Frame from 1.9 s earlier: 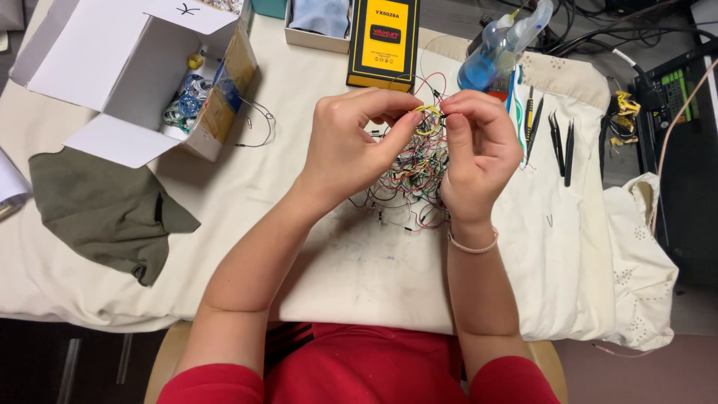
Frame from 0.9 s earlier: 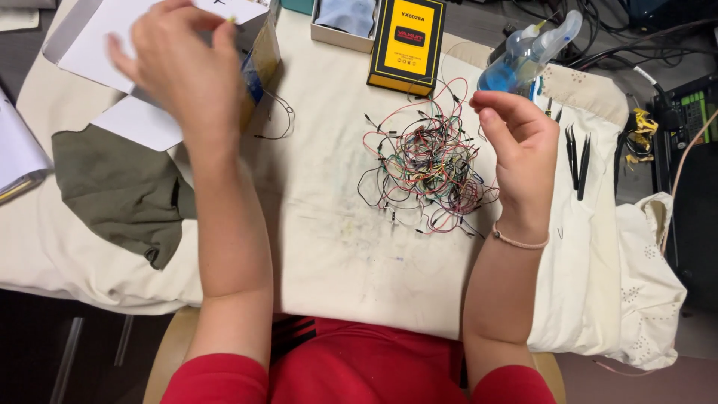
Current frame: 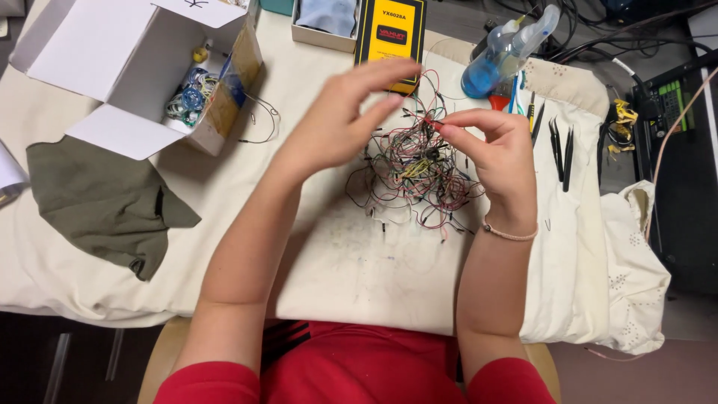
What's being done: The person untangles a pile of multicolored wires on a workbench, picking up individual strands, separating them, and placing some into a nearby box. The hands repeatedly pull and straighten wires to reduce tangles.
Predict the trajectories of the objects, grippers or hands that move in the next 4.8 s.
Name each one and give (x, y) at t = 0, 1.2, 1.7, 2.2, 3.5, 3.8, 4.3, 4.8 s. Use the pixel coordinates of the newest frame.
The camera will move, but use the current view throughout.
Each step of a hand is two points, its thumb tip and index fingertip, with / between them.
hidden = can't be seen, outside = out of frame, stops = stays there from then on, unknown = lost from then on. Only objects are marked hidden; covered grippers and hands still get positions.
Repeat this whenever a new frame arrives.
red and black wire with connectors: (433, 123) (458, 111) (433, 112) (459, 127) (447, 129) (452, 119) (441, 121) (435, 104)
left hand: (401, 98)/(422, 72) (417, 110)/(417, 64) (393, 83)/(390, 106) (405, 137)/(395, 160) (434, 145)/(443, 142) (434, 123)/(438, 115) (430, 108)/(440, 104) (417, 96)/(425, 93)
right hand: (439, 129)/(441, 124) (496, 95)/(489, 101) (476, 138)/(467, 129) (537, 122)/(533, 111) (454, 125)/(452, 112) (461, 119)/(453, 110) (449, 113)/(449, 102) (461, 110)/(433, 88)

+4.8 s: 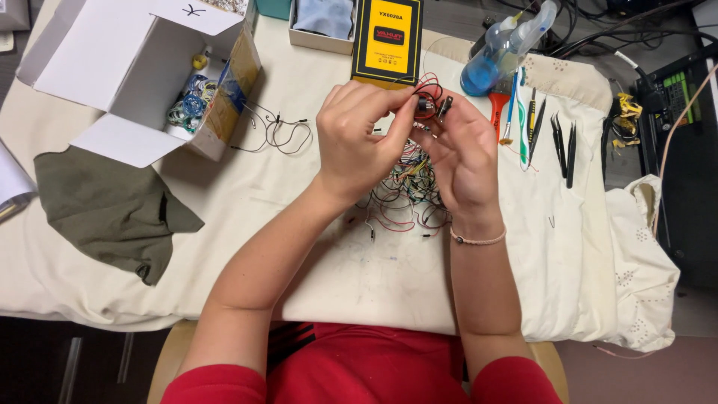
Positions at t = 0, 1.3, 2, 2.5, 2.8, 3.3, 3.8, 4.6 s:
red and black wire with connectors: (429, 103) (411, 108) (381, 66) (146, 62) hidden hidden hidden hidden
gray jumper wire: (259, 123) (259, 123) (259, 123) (259, 123) (259, 123) (282, 111) (309, 95) (485, 95)
left hand: (410, 96)/(417, 92) (408, 91)/(411, 87) (360, 57)/(365, 53) (125, 65)/(131, 61) (208, 72)/(205, 52) (258, 99)/(245, 89) (306, 74)/(301, 78) (381, 116)/(377, 136)
right hand: (456, 108)/(428, 87) (416, 112)/(418, 100) (423, 111)/(422, 96) (399, 127)/(393, 110) (399, 125)/(394, 108) (397, 129)/(392, 110) (404, 119)/(402, 90) (534, 82)/(519, 77)

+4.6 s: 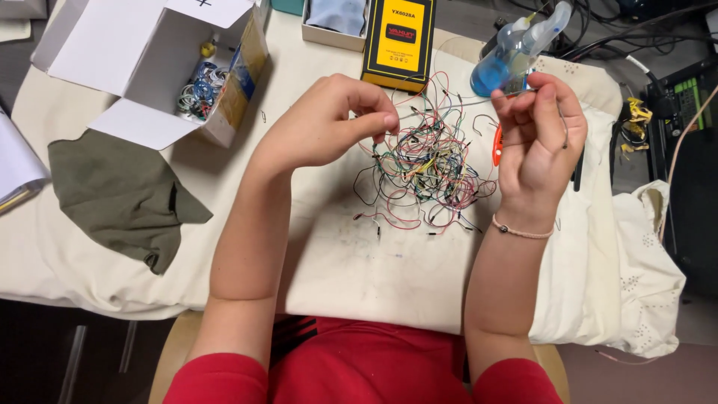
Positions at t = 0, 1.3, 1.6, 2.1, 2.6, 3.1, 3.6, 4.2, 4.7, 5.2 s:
gray jumper wire: (499, 99) (513, 153) (446, 77) (421, 128) (439, 107) (437, 140) (444, 139) (429, 118) (434, 127) (442, 120)
left hand: (394, 118)/(389, 138) (445, 194)/(461, 192) (398, 91)/(412, 87) (419, 101)/(425, 95) (432, 119)/(447, 105) (426, 154)/(443, 149) (441, 153)/(448, 129) (427, 123)/(432, 122) (426, 132)/(436, 125) (430, 119)/(435, 114)
right hand: (547, 88)/(532, 82) (596, 121)/(567, 121) (538, 90)/(531, 87) (435, 167)/(425, 163) (434, 122)/(430, 127) (436, 137)/(440, 135) (447, 130)/(452, 123) (437, 119)/(430, 106) (443, 122)/(432, 134) (429, 130)/(444, 127)

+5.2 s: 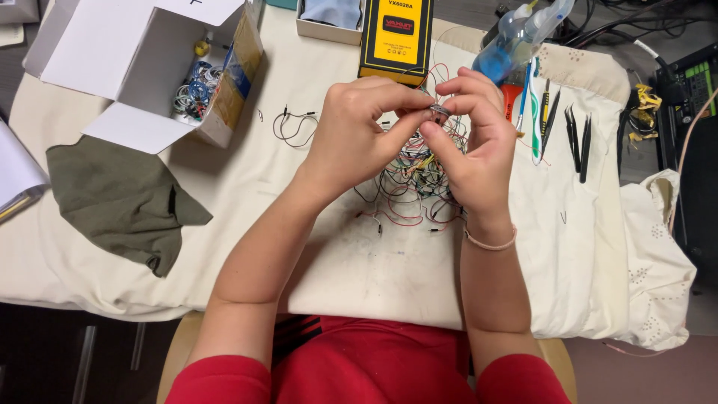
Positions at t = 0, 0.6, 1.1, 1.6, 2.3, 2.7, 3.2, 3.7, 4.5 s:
gray jumper wire: (439, 111) (427, 104) (397, 67) hidden hidden hidden hidden hidden hidden
brown jumper wire: (295, 127) (295, 127) (295, 127) (295, 127) (343, 85) (419, 97) (431, 109) (408, 86) (424, 93)
left hand: (427, 110)/(431, 104) (417, 101)/(416, 98) (390, 67)/(389, 57) (186, 50)/(121, 12) (348, 87)/(350, 89) (403, 78)/(413, 88) (403, 130)/(407, 145) (405, 68)/(414, 46) (428, 101)/(441, 83)
right hand: (426, 121)/(441, 117) (441, 116)/(439, 114) (439, 117)/(438, 73) (486, 136)/(475, 105) (434, 119)/(440, 89) (442, 104)/(436, 102) (456, 95)/(452, 91) (406, 158)/(407, 162) (403, 149)/(404, 154)

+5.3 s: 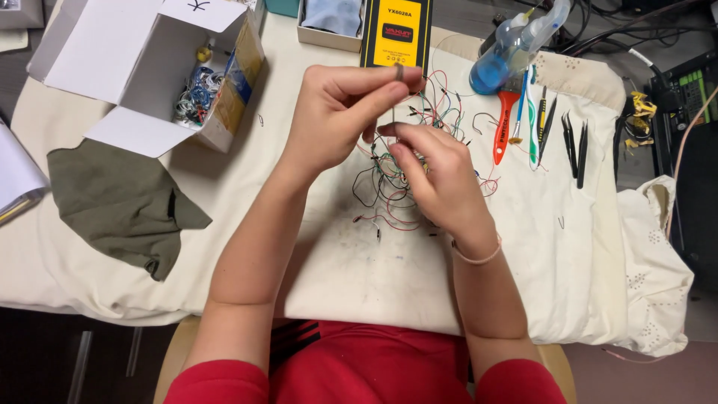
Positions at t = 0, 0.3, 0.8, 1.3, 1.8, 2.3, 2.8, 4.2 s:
brown jumper wire: (397, 88) (432, 131) (433, 133) (433, 120) (428, 124) (431, 126) (439, 116) (456, 114)
left hand: (399, 87)/(413, 78) (421, 139)/(432, 150) (423, 154)/(432, 153) (434, 143)/(444, 131) (419, 129)/(422, 145) (418, 128)/(422, 140) (419, 119)/(427, 118) (438, 119)/(450, 117)
right hand: (395, 145)/(387, 135) (455, 120)/(444, 115) (437, 133)/(433, 113) (443, 135)/(451, 115) (431, 132)/(417, 101) (432, 130)/(426, 120) (442, 124)/(453, 108) (467, 95)/(451, 83)

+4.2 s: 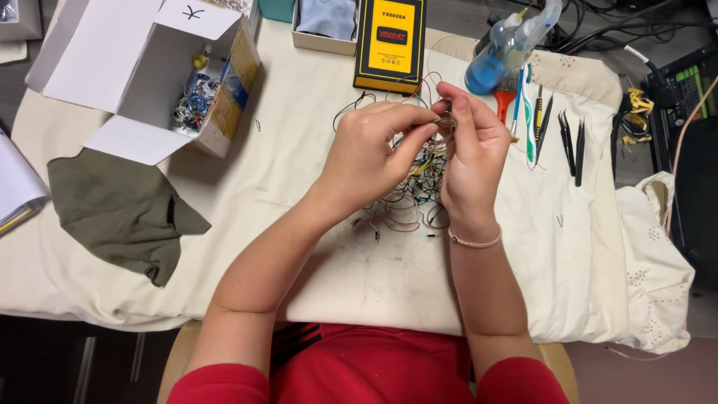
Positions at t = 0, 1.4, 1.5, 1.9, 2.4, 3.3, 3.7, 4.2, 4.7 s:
brown jumper wire: (444, 119) (428, 117) (429, 119) (426, 112) (410, 112) (235, 85) (182, 77) stops
long red jumper wire: hidden hidden hidden hidden hidden (447, 111) (469, 97) (548, 105) (602, 85)
tangled pile of multicolored wires: (417, 180) (417, 180) (417, 180) (417, 180) (417, 180) (417, 180) (425, 163) (420, 165) (407, 157)
left hand: (430, 122)/(441, 121) (427, 126)/(443, 102) (426, 122)/(438, 112) (418, 113)/(427, 111) (400, 108)/(405, 105) (217, 43)/(181, 54) (428, 125)/(422, 72) (423, 131)/(426, 121) (397, 116)/(397, 97)
right hand: (459, 98)/(443, 86) (441, 117)/(425, 135) (440, 115)/(420, 136) (428, 114)/(434, 114) (429, 118)/(431, 130) (454, 113)/(454, 117) (477, 93)/(478, 91) (656, 110)/(655, 104) outside

